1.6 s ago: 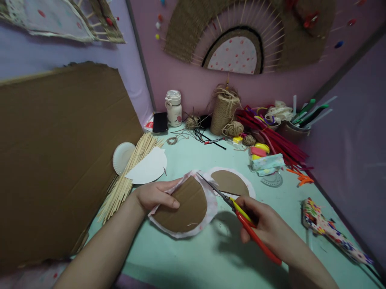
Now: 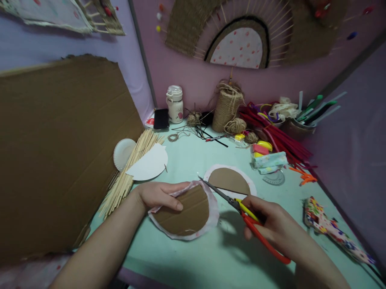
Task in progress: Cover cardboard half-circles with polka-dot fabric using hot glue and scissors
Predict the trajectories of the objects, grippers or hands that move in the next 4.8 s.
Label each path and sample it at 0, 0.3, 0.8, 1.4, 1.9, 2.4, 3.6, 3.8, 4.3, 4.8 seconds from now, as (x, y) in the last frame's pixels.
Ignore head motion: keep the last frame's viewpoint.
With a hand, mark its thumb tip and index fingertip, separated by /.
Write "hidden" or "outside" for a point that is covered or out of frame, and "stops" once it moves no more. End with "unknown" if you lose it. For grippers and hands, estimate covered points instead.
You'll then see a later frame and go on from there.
red and yellow handled scissors: (242, 210) (245, 210) (238, 185) (240, 184) (237, 188) (227, 200) stops
cardboard half-circle with polka-dot fabric: (186, 211) (187, 212) (199, 202) (212, 206) (192, 183) (192, 183) (189, 182) stops
left hand: (181, 210)/(198, 191) (182, 211)/(199, 191) (193, 192)/(207, 180) (214, 198)/(212, 176) (187, 177)/(195, 166) (188, 179)/(191, 162) (184, 177)/(192, 163) (181, 176)/(191, 162) (182, 177)/(189, 163) (185, 181)/(190, 160)
right hand: (248, 225)/(248, 224) (246, 221)/(249, 221) (225, 191)/(229, 194) (226, 185)/(227, 188) (240, 188)/(225, 192) (226, 206)/(222, 212) (220, 206)/(231, 214) (219, 207)/(232, 214) (223, 219)/(225, 211) (220, 216)/(227, 211)

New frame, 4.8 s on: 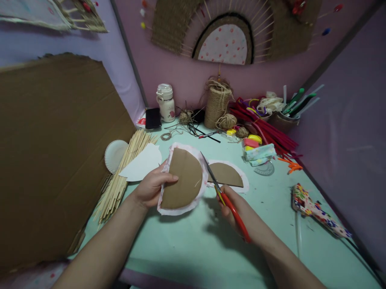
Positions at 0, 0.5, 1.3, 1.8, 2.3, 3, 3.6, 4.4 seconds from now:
red and yellow handled scissors: (221, 193) (222, 194) (222, 194) (222, 195) (225, 194) (240, 180) (242, 178) hidden
cardboard half-circle with polka-dot fabric: (182, 179) (181, 178) (182, 182) (181, 181) (178, 183) (206, 205) (204, 203) (189, 191)
left hand: (178, 178)/(183, 157) (177, 177)/(181, 155) (177, 183)/(184, 162) (175, 182)/(183, 164) (170, 184)/(179, 168) (205, 200)/(212, 180) (204, 199)/(209, 178) (185, 189)/(193, 164)
right hand: (215, 208)/(221, 204) (216, 205)/(227, 204) (222, 211)/(225, 203) (219, 211)/(227, 205) (220, 205)/(229, 205) (224, 184)/(225, 189) (228, 179)/(229, 184) unknown

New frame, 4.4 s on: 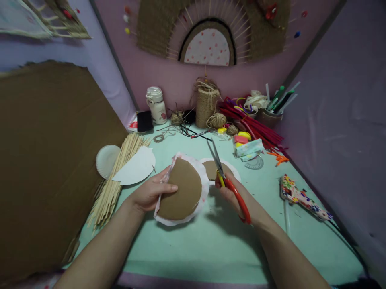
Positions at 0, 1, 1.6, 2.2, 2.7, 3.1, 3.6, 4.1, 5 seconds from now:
cardboard half-circle with polka-dot fabric: (182, 189) (173, 185) (173, 183) (171, 184) (173, 187) (173, 187) (173, 187) (172, 188) (174, 195)
left hand: (177, 188)/(185, 163) (169, 184)/(175, 158) (168, 183)/(175, 158) (166, 183)/(172, 157) (167, 188)/(174, 162) (167, 190)/(175, 164) (166, 190)/(175, 164) (165, 193)/(175, 166) (167, 198)/(179, 170)

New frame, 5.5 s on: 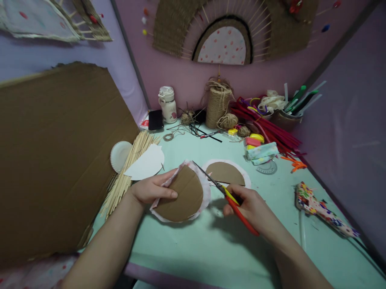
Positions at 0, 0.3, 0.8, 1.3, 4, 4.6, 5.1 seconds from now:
red and yellow handled scissors: (226, 195) (231, 185) (236, 180) (239, 177) (216, 199) (217, 198) (218, 197)
cardboard half-circle with polka-dot fabric: (182, 193) (183, 190) (193, 183) (206, 196) (171, 162) stops
left hand: (175, 196)/(188, 171) (177, 190)/(188, 167) (188, 178)/(195, 169) (205, 192)/(209, 174) (182, 173)/(182, 156) (185, 175)/(184, 160) (182, 174)/(184, 158)
right hand: (226, 206)/(230, 203) (224, 197)/(229, 195) (223, 182)/(221, 182) (221, 181)/(226, 184) (210, 205)/(211, 211) (209, 202)/(217, 210) (209, 201)/(221, 211)

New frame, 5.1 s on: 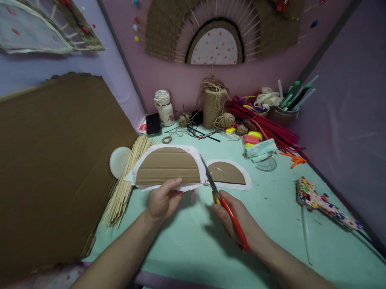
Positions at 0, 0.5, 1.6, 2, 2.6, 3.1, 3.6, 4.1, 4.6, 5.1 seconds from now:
left hand: (181, 177)/(183, 161) (179, 178)/(178, 158) (174, 173)/(177, 160) (173, 176)/(175, 159) (176, 181)/(181, 179) (176, 181)/(182, 167) (171, 180)/(176, 159) (173, 182)/(180, 162) (174, 183)/(181, 162) (171, 178)/(176, 159)
right hand: (209, 203)/(222, 212) (211, 208)/(222, 211) (211, 206)/(226, 211) (213, 213)/(224, 211) (213, 216)/(224, 209) (212, 213)/(224, 211) (214, 213)/(226, 211) (221, 221)/(224, 211) (220, 216)/(224, 211) (221, 215)/(224, 211)

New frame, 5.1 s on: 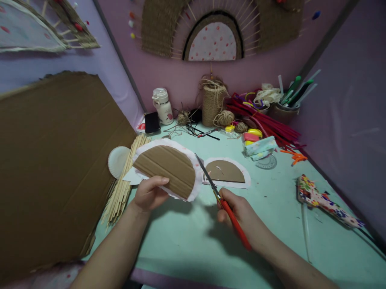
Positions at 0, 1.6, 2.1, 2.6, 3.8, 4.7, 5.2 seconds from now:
red and yellow handled scissors: (220, 198) (224, 191) (238, 181) (235, 178) (238, 181) (219, 195) (219, 196)
cardboard half-circle with polka-dot fabric: (168, 169) (171, 172) (202, 195) (203, 196) (185, 181) (176, 173) (177, 173)
left hand: (169, 178)/(174, 158) (169, 181)/(178, 159) (201, 204)/(211, 180) (206, 203)/(211, 179) (184, 185)/(194, 168) (177, 178)/(184, 162) (177, 179)/(185, 161)
right hand: (219, 214)/(222, 210) (216, 199)/(226, 204) (223, 184)/(223, 189) (217, 183)/(225, 189) (220, 184)/(225, 184) (209, 202)/(221, 206) (209, 202)/(223, 207)

